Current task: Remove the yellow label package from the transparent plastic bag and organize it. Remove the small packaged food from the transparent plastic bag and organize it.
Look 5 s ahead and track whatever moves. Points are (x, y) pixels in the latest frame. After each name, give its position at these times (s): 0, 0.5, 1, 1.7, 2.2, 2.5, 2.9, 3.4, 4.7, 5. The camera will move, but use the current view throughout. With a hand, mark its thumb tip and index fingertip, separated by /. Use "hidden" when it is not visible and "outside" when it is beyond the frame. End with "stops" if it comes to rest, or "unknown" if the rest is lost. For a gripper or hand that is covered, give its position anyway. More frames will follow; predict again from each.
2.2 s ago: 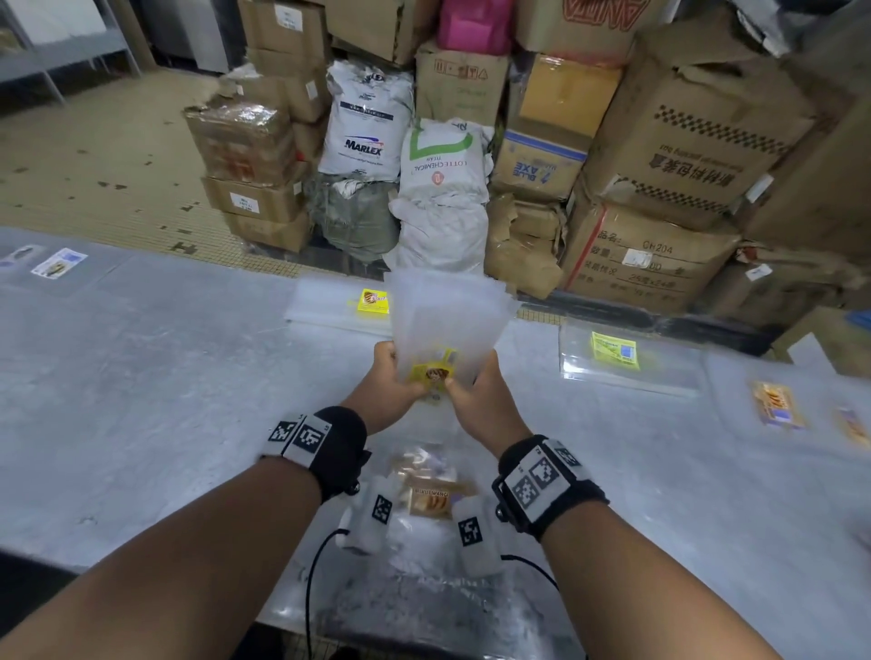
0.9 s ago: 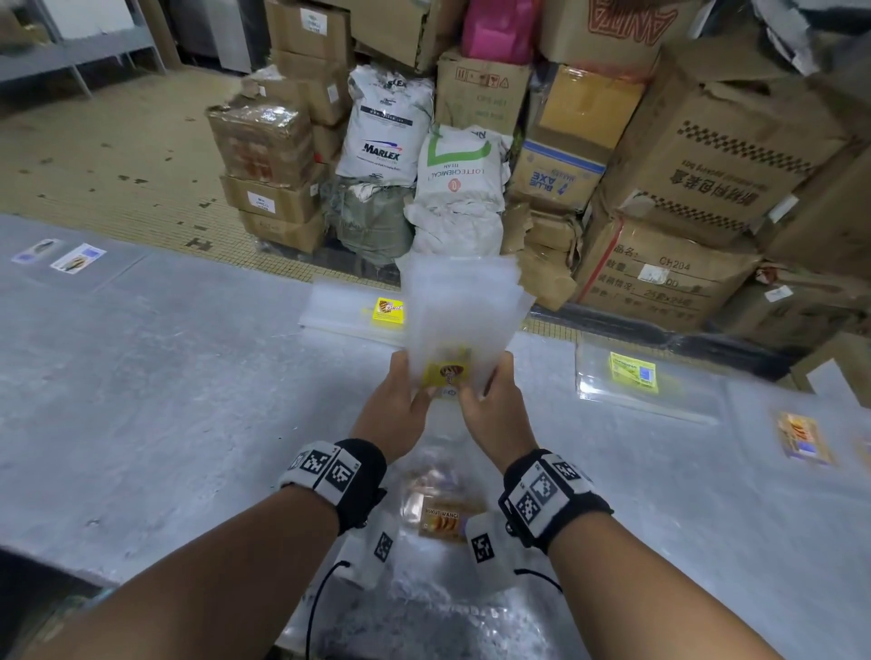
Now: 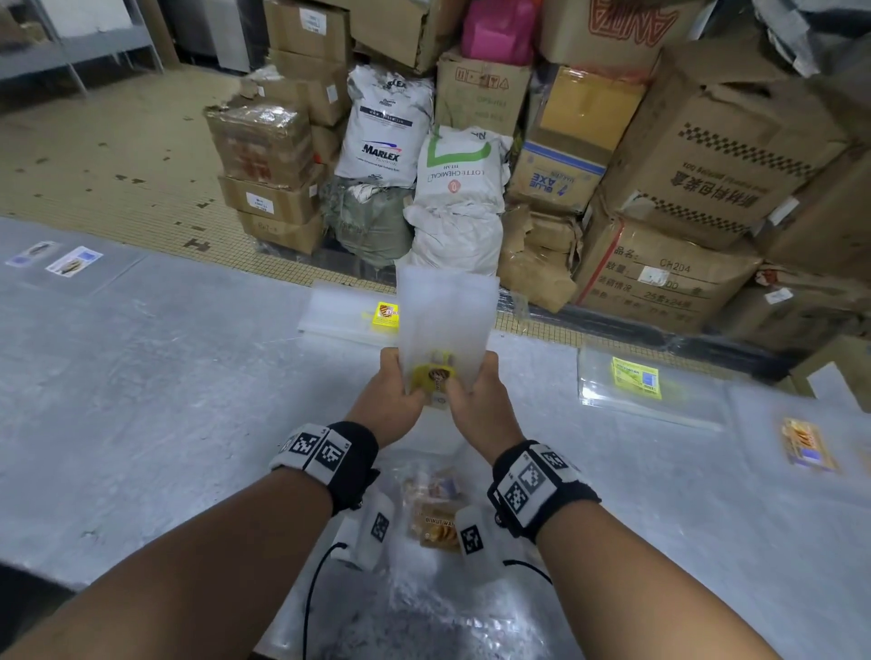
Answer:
stack of clear bags with yellow labels: (438, 357) (452, 351) (510, 371) (428, 303) (406, 324) (404, 325) (405, 326) (405, 325) (393, 331) (392, 326)
left hand: (429, 379)/(415, 360) (436, 358)/(441, 329) (467, 372)/(463, 366) (383, 284)/(378, 274) (377, 298)/(376, 287) (376, 296)/(372, 294) (388, 290)/(389, 278) (349, 352)/(387, 286) (351, 277)/(318, 287) (336, 266)/(303, 266)
right hand: (451, 372)/(463, 359) (475, 340)/(485, 323) (541, 369)/(551, 354) (490, 321)/(489, 320) (468, 333)/(480, 338) (466, 331)/(471, 348) (465, 328)/(477, 350) (459, 330)/(474, 341) (458, 316)/(475, 334) (463, 340)/(489, 343)

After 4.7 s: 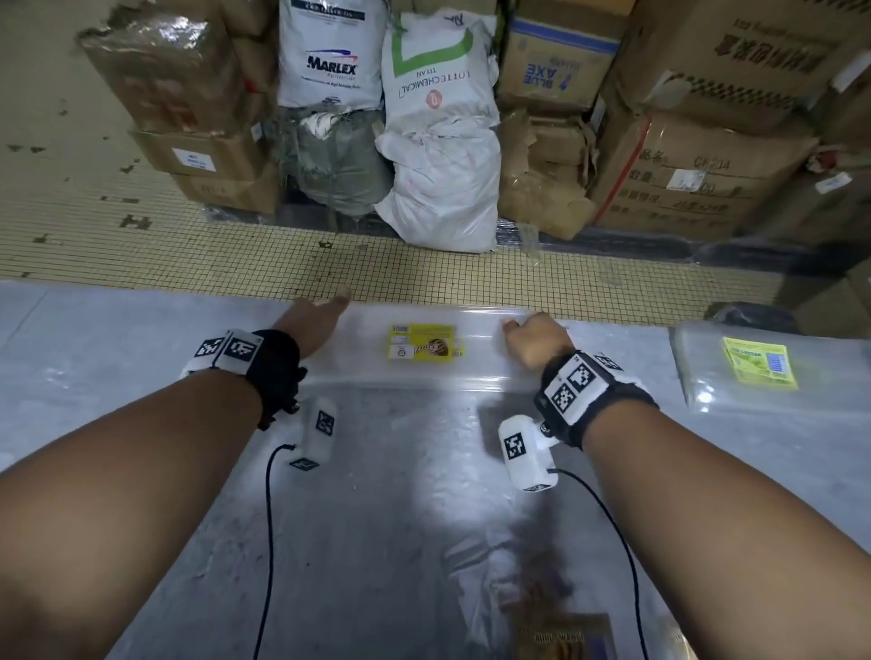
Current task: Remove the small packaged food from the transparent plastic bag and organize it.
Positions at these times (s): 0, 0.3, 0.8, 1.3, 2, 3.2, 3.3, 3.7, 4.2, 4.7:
bunch of clear bags with orange labels: (565, 634) (565, 634) (528, 659) outside outside outside outside outside (392, 643) (408, 615)
clear bag with orange label: hidden hidden hidden hidden hidden (566, 636) (566, 636) (566, 636) (592, 618) (492, 635)
left hand: (348, 287)/(302, 301) (323, 278)/(274, 279) (378, 423)/(341, 406) (444, 604)/(447, 619) (451, 597)/(465, 587) (412, 571)/(415, 572) (422, 588)/(412, 580) (342, 608)/(347, 573) (315, 590)/(321, 566) (331, 572)/(329, 546)
right hand: (508, 315)/(529, 330) (530, 359)/(560, 352) (457, 564)/(480, 477) (541, 626)/(530, 598) (515, 564)/(502, 514) (448, 657)/(449, 571) outside/(444, 573) (594, 572)/(631, 525) (633, 571)/(614, 545) (554, 551)/(534, 545)

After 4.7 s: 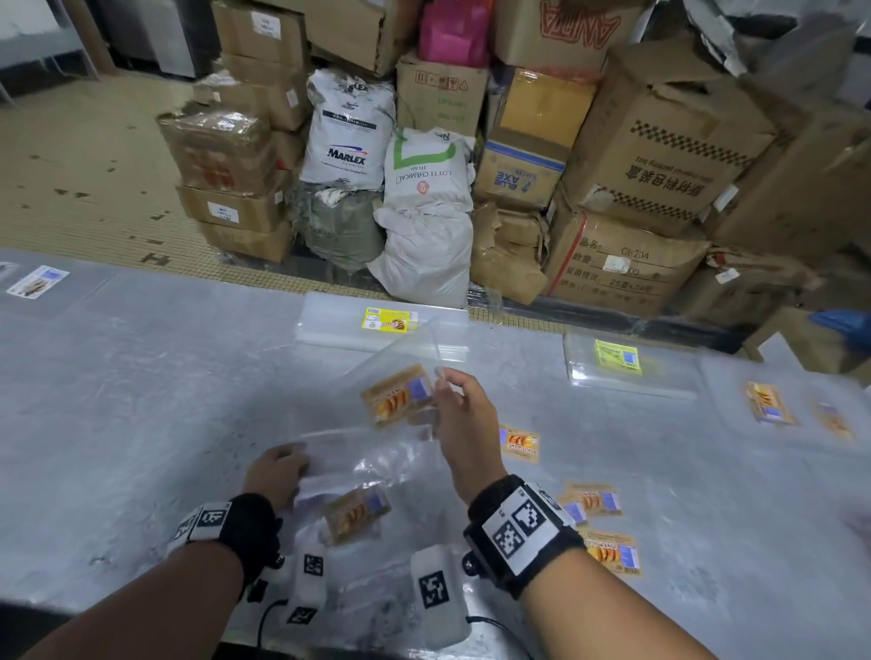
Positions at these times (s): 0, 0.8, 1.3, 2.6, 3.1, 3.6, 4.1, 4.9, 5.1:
bunch of clear bags with orange labels: (354, 513) (362, 513) (374, 512) (411, 511) (392, 517) (406, 513) (368, 506) (383, 511) (383, 510)
clear bag with orange label: (397, 395) (362, 508) (374, 508) hidden hidden hidden hidden hidden hidden
clear bag with orange label: (517, 442) (515, 441) (450, 434) hidden hidden hidden hidden hidden hidden
left hand: (303, 461)/(302, 452) (323, 472)/(316, 459) (334, 468)/(331, 457) (367, 482)/(369, 466) (381, 488)/(382, 478) (357, 477)/(347, 470) (317, 468)/(306, 466) (329, 468)/(315, 453) (330, 462)/(316, 449)
right hand: (439, 381)/(428, 377) (452, 479)/(485, 449) (428, 470)/(424, 438) (461, 455)/(454, 435) (425, 467)/(429, 433) (465, 478)/(491, 440) (495, 470)/(490, 450) (449, 447)/(433, 439) (442, 423)/(420, 418)

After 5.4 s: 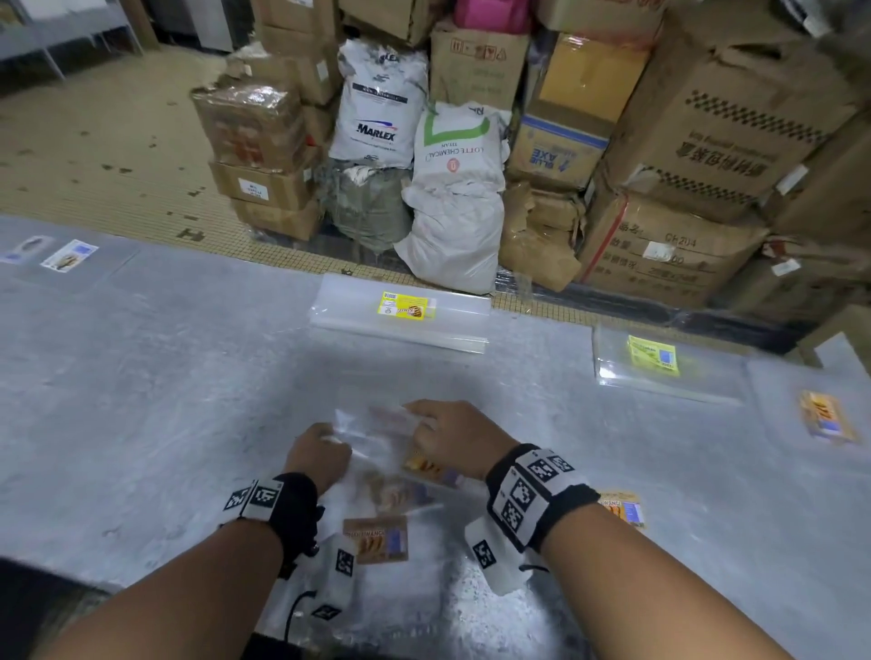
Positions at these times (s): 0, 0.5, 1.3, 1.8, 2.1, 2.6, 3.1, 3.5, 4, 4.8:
bunch of clear bags with orange labels: (389, 501) (386, 513) (421, 499) (438, 501) (446, 510) (460, 511) (456, 510) (459, 502) (447, 498) (447, 501)
clear bag with orange label: (621, 509) (621, 509) (623, 508) (453, 513) hidden hidden hidden hidden hidden hidden
left hand: (343, 450)/(333, 428) (353, 458)/(357, 440) (377, 439)/(362, 430) (398, 445)/(384, 432) (399, 427)/(391, 444) (402, 468)/(377, 463) (426, 535)/(413, 523) (435, 545)/(421, 483) (402, 507)/(376, 503) (425, 521)/(416, 520)
right hand: (419, 424)/(401, 408) (386, 474)/(396, 425) (553, 448)/(574, 432) (471, 433)/(466, 425) (471, 441)/(476, 425) (490, 457)/(518, 441) (487, 459)/(513, 442) (491, 457)/(518, 444) (480, 464)/(507, 445) (468, 475)/(499, 456)

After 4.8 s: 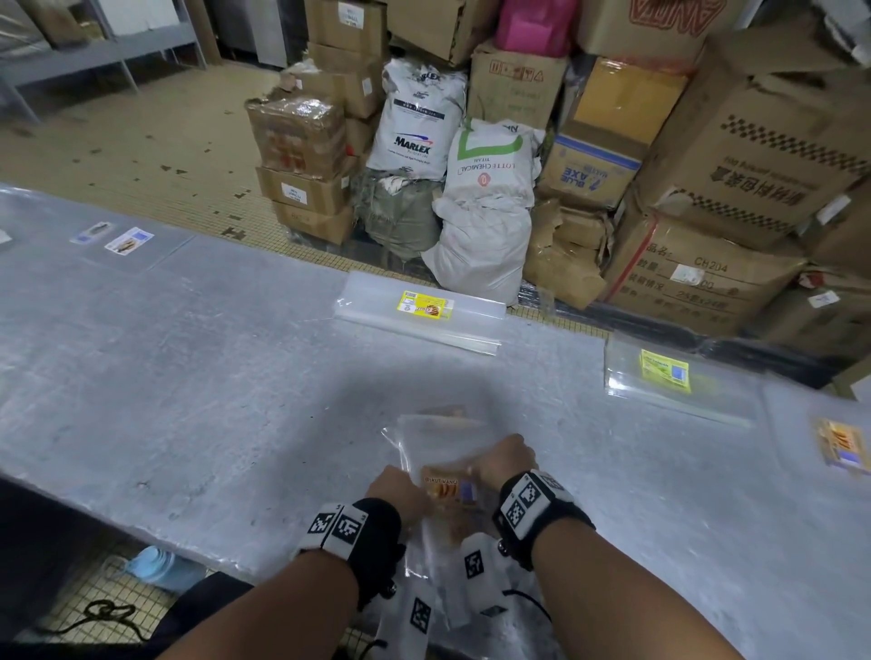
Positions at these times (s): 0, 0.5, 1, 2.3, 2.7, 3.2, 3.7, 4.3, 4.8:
bunch of clear bags with orange labels: (449, 490) (447, 486) (433, 487) (459, 344) (456, 342) (447, 378) (451, 383) (448, 381) (441, 375)
left hand: (426, 505)/(418, 504) (420, 460)/(418, 447) (413, 462)/(396, 444) (424, 345)/(417, 331) (410, 318)/(431, 307) (427, 346)/(455, 343) (386, 358)/(395, 351) (366, 355)/(367, 338) (357, 344)/(355, 322)
right hand: (471, 468)/(503, 453) (467, 457)/(497, 453) (464, 459)/(466, 456) (486, 348)/(494, 339) (495, 357)/(530, 345) (500, 383)/(509, 377) (522, 388)/(532, 393) (529, 396)/(538, 398) (535, 397)/(545, 395)

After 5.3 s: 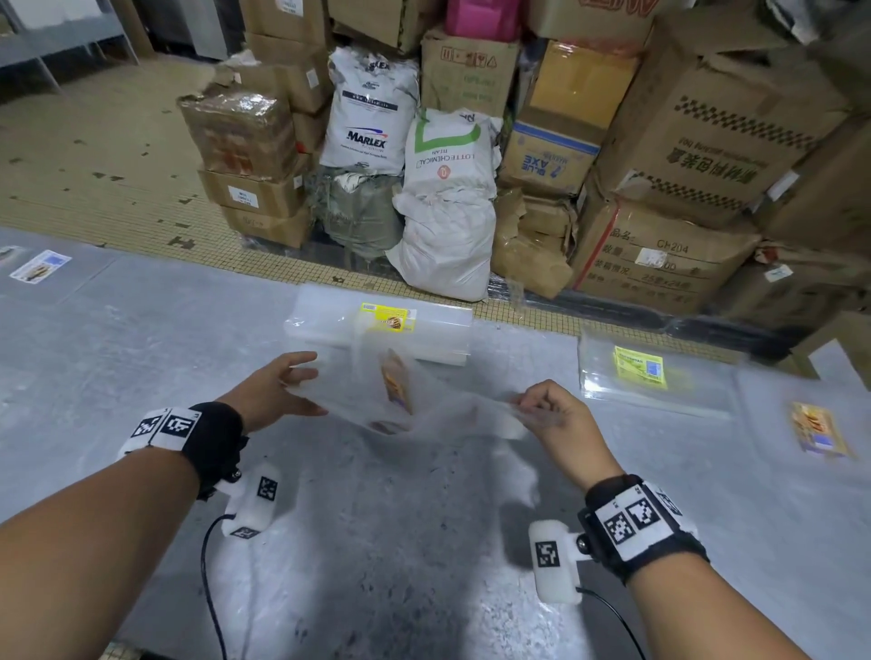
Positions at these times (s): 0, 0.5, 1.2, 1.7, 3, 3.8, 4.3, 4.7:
bunch of clear bags with orange labels: (411, 395) (437, 406) (457, 404) (574, 402) outside outside outside outside
left hand: (328, 419)/(320, 361) (373, 401)/(373, 359) (393, 383)/(388, 374) (478, 369)/(481, 374) (792, 401)/(761, 382) (819, 407)/(783, 388) (864, 525)/(826, 528) (870, 534)/(851, 536)
right hand: (516, 414)/(521, 412) (542, 413)/(553, 413) (547, 406)/(555, 393) (680, 433)/(680, 428) outside outside outside outside

